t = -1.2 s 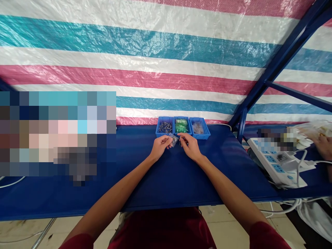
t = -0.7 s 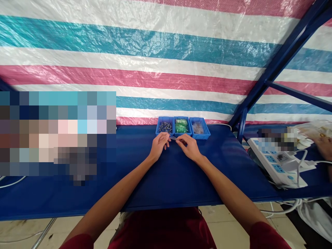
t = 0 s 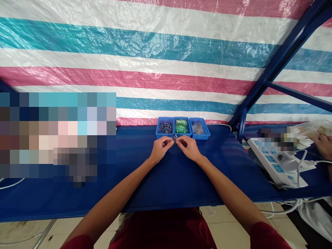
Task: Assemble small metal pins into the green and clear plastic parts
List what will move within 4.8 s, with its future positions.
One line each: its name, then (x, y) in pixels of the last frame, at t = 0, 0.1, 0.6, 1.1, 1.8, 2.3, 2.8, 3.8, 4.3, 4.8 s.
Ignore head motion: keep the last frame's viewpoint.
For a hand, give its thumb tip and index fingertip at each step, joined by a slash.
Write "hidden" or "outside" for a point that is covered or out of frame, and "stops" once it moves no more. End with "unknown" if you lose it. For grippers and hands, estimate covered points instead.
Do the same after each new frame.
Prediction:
small clear plastic bag: (175, 139) (175, 139) (175, 139) (175, 139) (178, 137) (189, 135) hidden hidden hidden hidden
right hand: (177, 142)/(177, 143) (177, 142)/(177, 143) (177, 142)/(177, 144) (177, 142)/(177, 145) (182, 135)/(182, 138) (187, 135)/(187, 136) (179, 143)/(177, 139) (179, 144)/(178, 145) (178, 141)/(178, 142) (180, 137)/(179, 142)

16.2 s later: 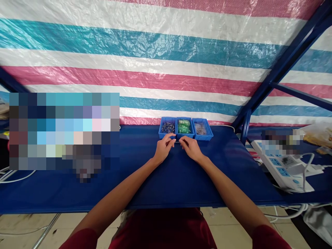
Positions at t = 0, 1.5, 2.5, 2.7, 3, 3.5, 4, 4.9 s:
left hand: (174, 139)/(175, 136) (178, 148)/(181, 147) (172, 141)/(174, 140) (176, 143)/(178, 139) (176, 143)/(177, 143) (173, 141)/(174, 141) stops

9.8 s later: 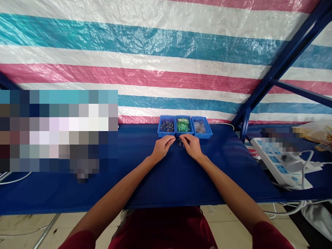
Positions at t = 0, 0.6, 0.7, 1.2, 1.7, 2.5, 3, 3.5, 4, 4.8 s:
left hand: (174, 140)/(175, 141) (174, 140)/(173, 139) (174, 140)/(173, 139) (174, 140)/(175, 140) (172, 139)/(171, 146) (173, 138)/(172, 138) (174, 140)/(174, 139) (173, 139)/(173, 136) (174, 139)/(174, 141) (171, 138)/(174, 137)

